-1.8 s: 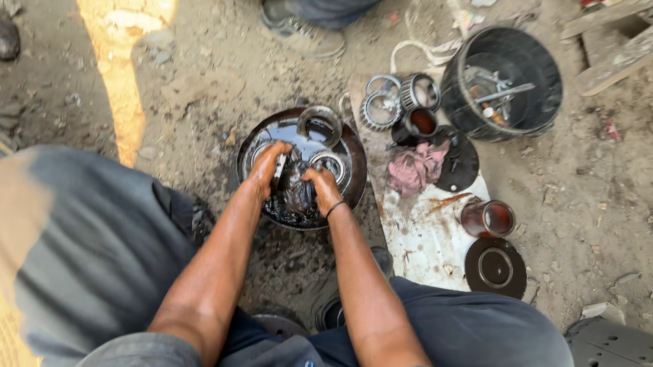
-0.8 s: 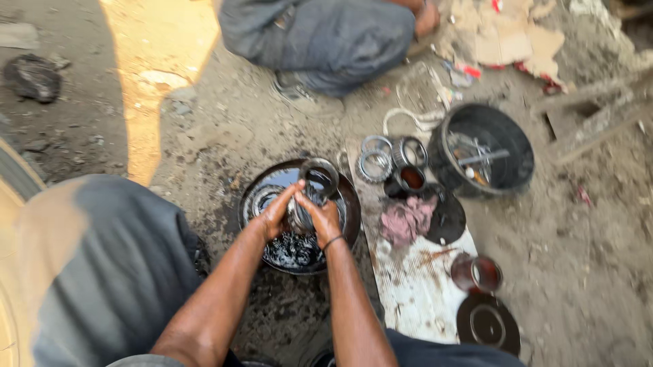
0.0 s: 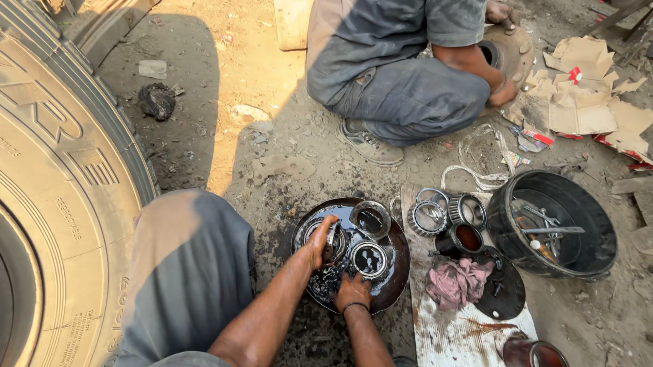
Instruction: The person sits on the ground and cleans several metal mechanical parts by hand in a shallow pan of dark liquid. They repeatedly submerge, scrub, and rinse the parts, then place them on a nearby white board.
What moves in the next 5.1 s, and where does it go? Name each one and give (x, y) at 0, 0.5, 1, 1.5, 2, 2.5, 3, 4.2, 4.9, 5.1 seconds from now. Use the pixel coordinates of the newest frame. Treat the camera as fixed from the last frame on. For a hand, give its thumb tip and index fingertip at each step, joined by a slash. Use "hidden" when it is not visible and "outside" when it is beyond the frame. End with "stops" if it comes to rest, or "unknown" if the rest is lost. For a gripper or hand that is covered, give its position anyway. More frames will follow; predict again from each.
octagonal metal lock nut: (333, 241) (333, 240) (350, 235) (346, 238) (357, 235) (359, 236) (348, 235) (356, 233) (327, 219) (327, 225)
dark soaked rag: (339, 275) (352, 255) (362, 218) (355, 225) (386, 234) (390, 240) (361, 226) (376, 248) (348, 226) (340, 222)
left hand: (335, 216)/(343, 230) (338, 216)/(347, 223) (351, 214)/(370, 233) (351, 210)/(363, 224) (354, 207)/(364, 220) (353, 202)/(378, 221) (354, 211)/(365, 222) (359, 209)/(367, 215) (323, 208)/(332, 208) (325, 201)/(334, 210)
right hand: (337, 294)/(342, 279) (357, 237)/(354, 237) (356, 211)/(372, 209) (352, 219)/(363, 212) (393, 220)/(393, 219) (394, 225)/(399, 227) (356, 230)/(368, 218) (393, 236)/(389, 237) (350, 216)/(349, 214) (336, 219)/(346, 209)

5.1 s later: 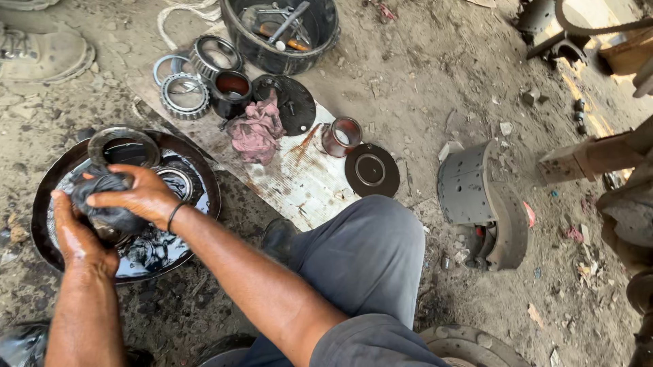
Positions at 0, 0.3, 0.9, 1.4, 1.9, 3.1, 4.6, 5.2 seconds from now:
octagonal metal lock nut: (102, 216) (95, 202) (153, 190) (179, 179) (148, 200) (154, 199) (104, 194) (210, 195)
dark soaked rag: (110, 200) (107, 207) (152, 188) (144, 188) (201, 221) (150, 209) (157, 232) hidden
left hand: (54, 200)/(89, 193) (48, 188)/(95, 190) (78, 191)/(116, 175) (119, 180)/(143, 170) (74, 199)/(101, 192) (120, 175)/(134, 179) (86, 162)/(110, 159) (239, 170)/(236, 166)
right hand: (96, 205)/(101, 179) (95, 221)/(96, 183) (136, 194)/(138, 158) (142, 196)/(139, 176) (187, 218)/(194, 203) (141, 221)/(139, 199) (158, 166)/(143, 170) (220, 100)/(218, 100)

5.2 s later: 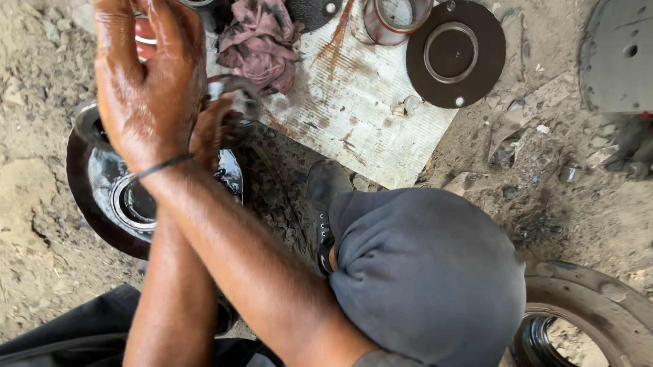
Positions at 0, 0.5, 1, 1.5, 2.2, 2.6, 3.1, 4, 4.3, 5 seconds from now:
octagonal metal lock nut: (235, 105) (371, 101) (400, 122) stops
dark soaked rag: hidden hidden hidden (226, 195) (221, 224) (224, 206) (229, 200) (242, 176) (222, 203) (89, 165)
thick smooth steel ring: (100, 125) (100, 125) (100, 125) (100, 125) (100, 125) (119, 140) (101, 173) (148, 180) (164, 179) (148, 147)
left hand: (236, 96)/(232, 86) outside outside (130, 124)/(137, 127) (136, 150)/(97, 145) (139, 132)/(119, 127) (90, 130)/(124, 142) (138, 138)/(167, 159) (138, 140)/(163, 142) (173, 132)/(186, 134)
right hand: (98, 16)/(109, 7) outside outside (102, 62)/(113, 72) (235, 231)/(221, 210) (239, 207)/(219, 193) (239, 211)/(229, 183) (256, 189)/(247, 165) (220, 202)/(218, 186) (84, 175)/(115, 149)

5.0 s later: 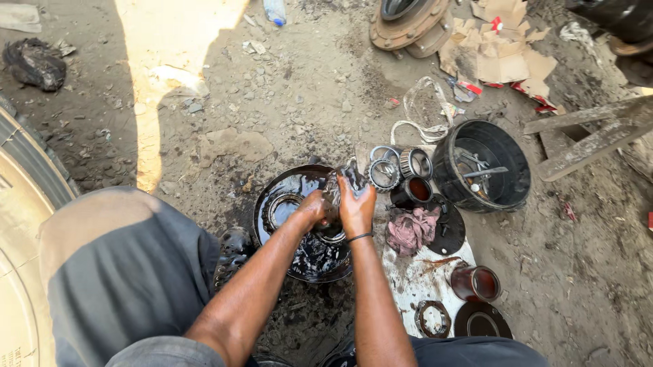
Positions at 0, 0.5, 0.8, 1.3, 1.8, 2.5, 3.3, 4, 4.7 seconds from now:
dark soaked rag: (350, 180) (369, 185) (325, 190) (355, 197) (349, 205) (356, 191) (376, 199) (374, 199) (328, 236)
thick smooth steel ring: (333, 196) (337, 201) (322, 192) (341, 185) (358, 177) (344, 183) (350, 178) (347, 185) (327, 205)
left hand: (334, 203)/(334, 209) (336, 180)/(328, 196) (321, 172)/(317, 181) (342, 175)/(339, 179) (331, 158)/(335, 165) (333, 155)/(328, 183) (323, 152)/(342, 179) (331, 152)/(341, 180) (338, 178)/(327, 197)
right hand: (339, 179)/(345, 185) (363, 177)/(364, 180) (325, 210)/(331, 176) (345, 203)/(357, 186) (356, 191)/(348, 191) (341, 197)/(354, 191) (354, 189)/(367, 185) (353, 195)/(370, 188) (325, 230)/(327, 231)

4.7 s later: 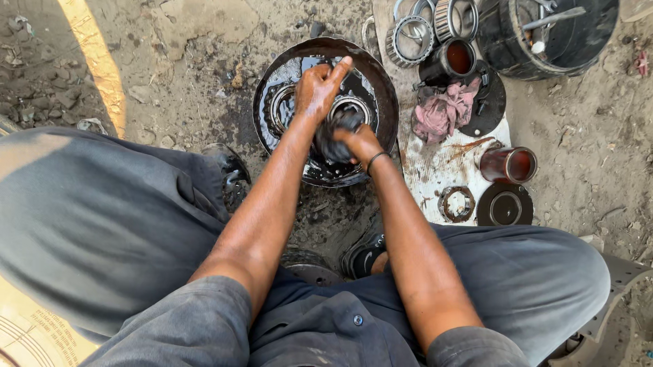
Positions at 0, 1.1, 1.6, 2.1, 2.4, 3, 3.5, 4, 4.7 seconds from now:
dark soaked rag: (338, 138) (310, 159) (342, 130) (362, 58) (380, 53) (361, 90) (362, 102) (344, 115) (378, 86)
thick smooth steel ring: (335, 102) (320, 104) (327, 102) (327, 100) (333, 102) (340, 85) (356, 94) (374, 84) (360, 77)
left hand: (346, 62)/(333, 89) (331, 96)/(330, 94) (324, 82)/(321, 90) (324, 78)/(331, 86) (340, 82)/(340, 97) (337, 66)/(330, 86) (357, 71)/(337, 79) (370, 61)/(361, 85) (357, 34)/(349, 84)
right hand: (333, 131)/(335, 131) (306, 176)/(304, 156) (342, 110)/(338, 107) (357, 59)/(373, 39) (368, 62)/(366, 60) (343, 84)/(355, 53) (351, 105)/(369, 75) (362, 91)/(356, 84) (361, 83)/(382, 61)

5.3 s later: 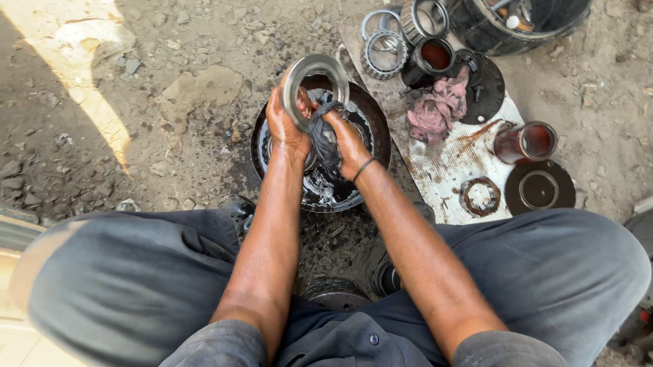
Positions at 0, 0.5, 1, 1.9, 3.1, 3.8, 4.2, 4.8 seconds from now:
dark soaked rag: (324, 136) (335, 143) (325, 136) (334, 183) stops
thick smooth steel ring: (315, 92) (308, 105) (308, 145) (337, 125) (435, 122) (505, 206) stops
thin metal spacer ring: (501, 138) (501, 138) (501, 138) (501, 138) (501, 138) (488, 154) (528, 182) (528, 182)
left hand: (279, 82)/(298, 93) (272, 88)/(285, 116) (313, 118)/(303, 138) (322, 115)/(319, 105) (310, 133)/(310, 139) (314, 147)/(310, 153) (312, 150)/(309, 157) (311, 151)/(300, 150)
right hand: (328, 112)/(314, 112) (319, 142)/(321, 124) (321, 153)/(323, 121) (327, 118)/(327, 104) (421, 107)/(423, 110) (466, 144)/(480, 149) (405, 123)/(404, 127) (435, 107)/(430, 111)

